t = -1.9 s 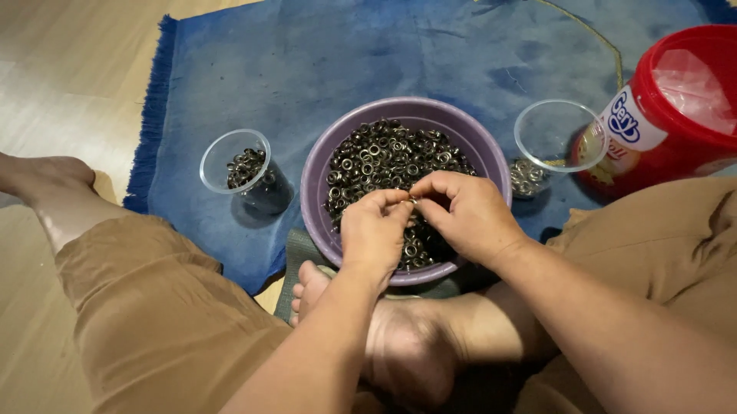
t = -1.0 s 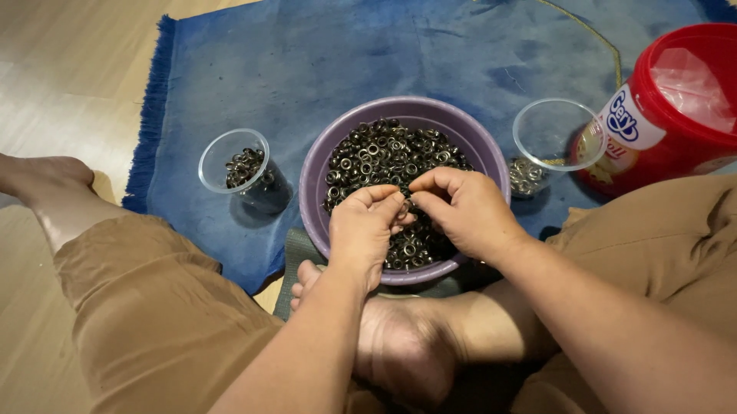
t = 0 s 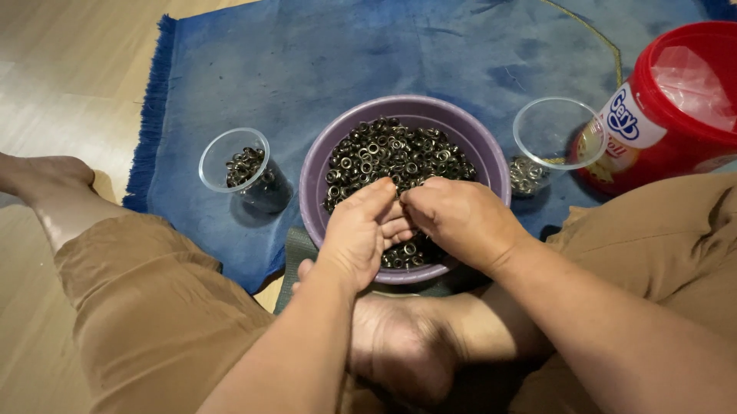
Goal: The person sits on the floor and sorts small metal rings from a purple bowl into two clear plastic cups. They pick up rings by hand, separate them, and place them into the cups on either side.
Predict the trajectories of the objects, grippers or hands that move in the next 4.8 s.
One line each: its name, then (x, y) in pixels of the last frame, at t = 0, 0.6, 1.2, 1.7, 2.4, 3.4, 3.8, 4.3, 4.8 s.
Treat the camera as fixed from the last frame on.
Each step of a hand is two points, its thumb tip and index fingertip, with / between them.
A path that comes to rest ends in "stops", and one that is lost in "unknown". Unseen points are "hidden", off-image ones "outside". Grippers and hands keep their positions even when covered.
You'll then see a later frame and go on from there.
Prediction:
small metal ring: (401, 198) (544, 132) hidden hidden hidden hidden hidden hidden hidden
small bunch of metal rings: hidden hidden (406, 213) hidden hidden (404, 225) (401, 227) (400, 233) (415, 218)
left hand: (393, 185)/(391, 180) (410, 200)/(399, 181) (420, 218)/(410, 201) (408, 225)/(411, 228) (403, 211)/(402, 193) (407, 208)/(404, 193) (409, 209)/(404, 189) (409, 213)/(406, 198) (412, 214)/(399, 195)
right hand: (416, 211)/(422, 215) (562, 128)/(552, 133) (538, 116)/(554, 124) (417, 212)/(404, 207) (472, 141)/(460, 133) (438, 173)/(433, 159) (415, 208)/(413, 211) (412, 222)/(403, 216) (423, 201)/(424, 201)

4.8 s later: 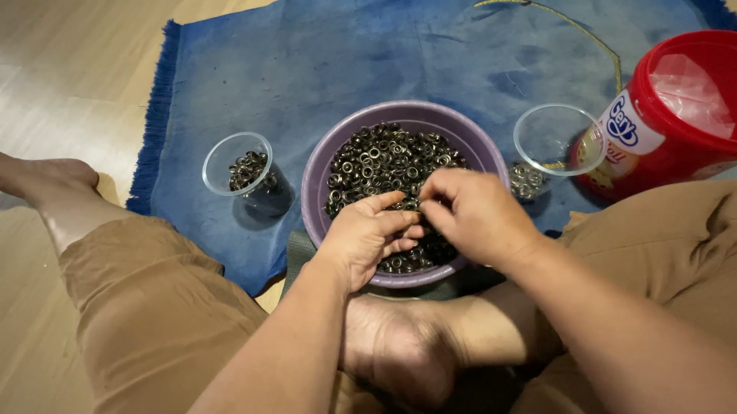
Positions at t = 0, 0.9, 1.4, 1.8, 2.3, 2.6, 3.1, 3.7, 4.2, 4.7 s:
small bunch of metal rings: (417, 221) (416, 215) (416, 212) (409, 216) (412, 206) (414, 201) (415, 206) hidden hidden hidden
left hand: (413, 217)/(401, 198) (416, 223)/(407, 196) (419, 217)/(414, 209) (404, 213)/(403, 203) (407, 211)/(413, 207) (412, 229)/(409, 199) (413, 210)/(411, 200) (247, 160)/(244, 158) (337, 165)/(340, 163) (408, 210)/(413, 206)
right hand: (425, 204)/(425, 204) (417, 225)/(418, 216) (432, 205)/(429, 198) (565, 136)/(557, 139) (412, 218)/(404, 210) (421, 203)/(424, 207) (419, 203)/(420, 212) (428, 234)/(424, 232) (417, 215)/(417, 214) (431, 206)/(420, 197)

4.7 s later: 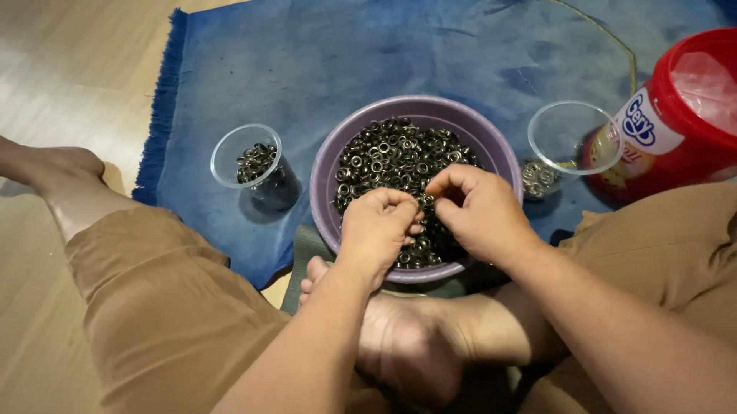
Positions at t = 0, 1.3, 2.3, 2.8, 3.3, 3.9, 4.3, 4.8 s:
small metal ring: (427, 201) (422, 207) (383, 189) (239, 139) hidden hidden hidden hidden
left hand: (415, 206)/(420, 203) (425, 215)/(426, 200) (380, 196)/(385, 176) (240, 146)/(233, 128) (244, 151)/(230, 135) (423, 207)/(422, 222) (411, 200)/(417, 206) (423, 202)/(425, 205)
right hand: (438, 203)/(427, 193) (428, 209)/(425, 195) (433, 211)/(426, 207) (442, 206)/(429, 201) (443, 202)/(427, 193) (429, 227)/(400, 161) (425, 214)/(409, 185) (425, 206)/(413, 190)

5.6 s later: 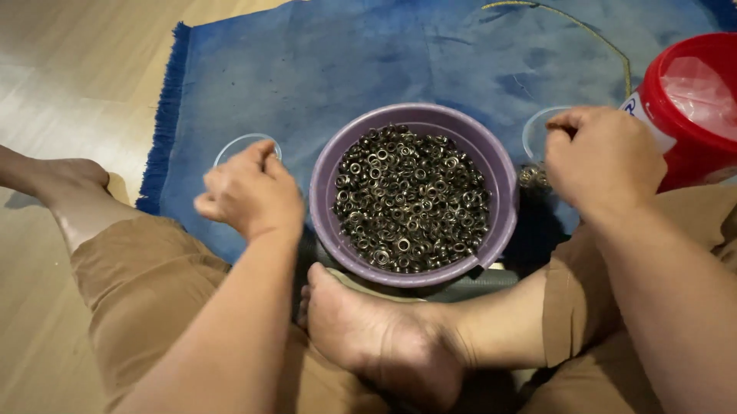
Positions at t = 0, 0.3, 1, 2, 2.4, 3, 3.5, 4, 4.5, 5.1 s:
small metal ring: hidden hidden hidden hidden hidden hidden hidden hidden (407, 216) (424, 212)
left hand: (269, 166)/(275, 144) (258, 171)/(267, 159) (423, 241)/(427, 230) (419, 208)/(424, 205) (421, 208)/(428, 211) (425, 213)/(417, 196) (425, 211)/(423, 202) (357, 186)/(359, 183) (223, 173)/(207, 167) (426, 208)/(424, 205)
right hand: (563, 131)/(548, 125) (564, 141)/(545, 129) (435, 238)/(434, 239) (432, 212)/(425, 208) (429, 211)/(410, 200) (441, 187)/(437, 175) (429, 206)/(419, 197) (429, 242)/(425, 238) (412, 223)/(413, 216) (417, 227)/(418, 220)

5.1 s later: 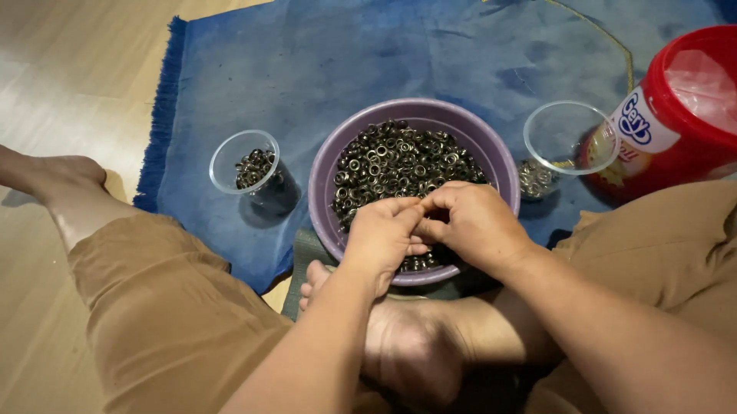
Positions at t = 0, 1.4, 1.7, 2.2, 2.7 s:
left hand: (423, 205)/(422, 201) (422, 198)/(421, 209) (421, 193)/(425, 212) (415, 223)/(418, 199) (408, 201)/(409, 195)
right hand: (415, 224)/(416, 217) (420, 214)/(399, 197) (415, 212)/(408, 207) (433, 204)/(426, 201) (425, 203)/(418, 197)

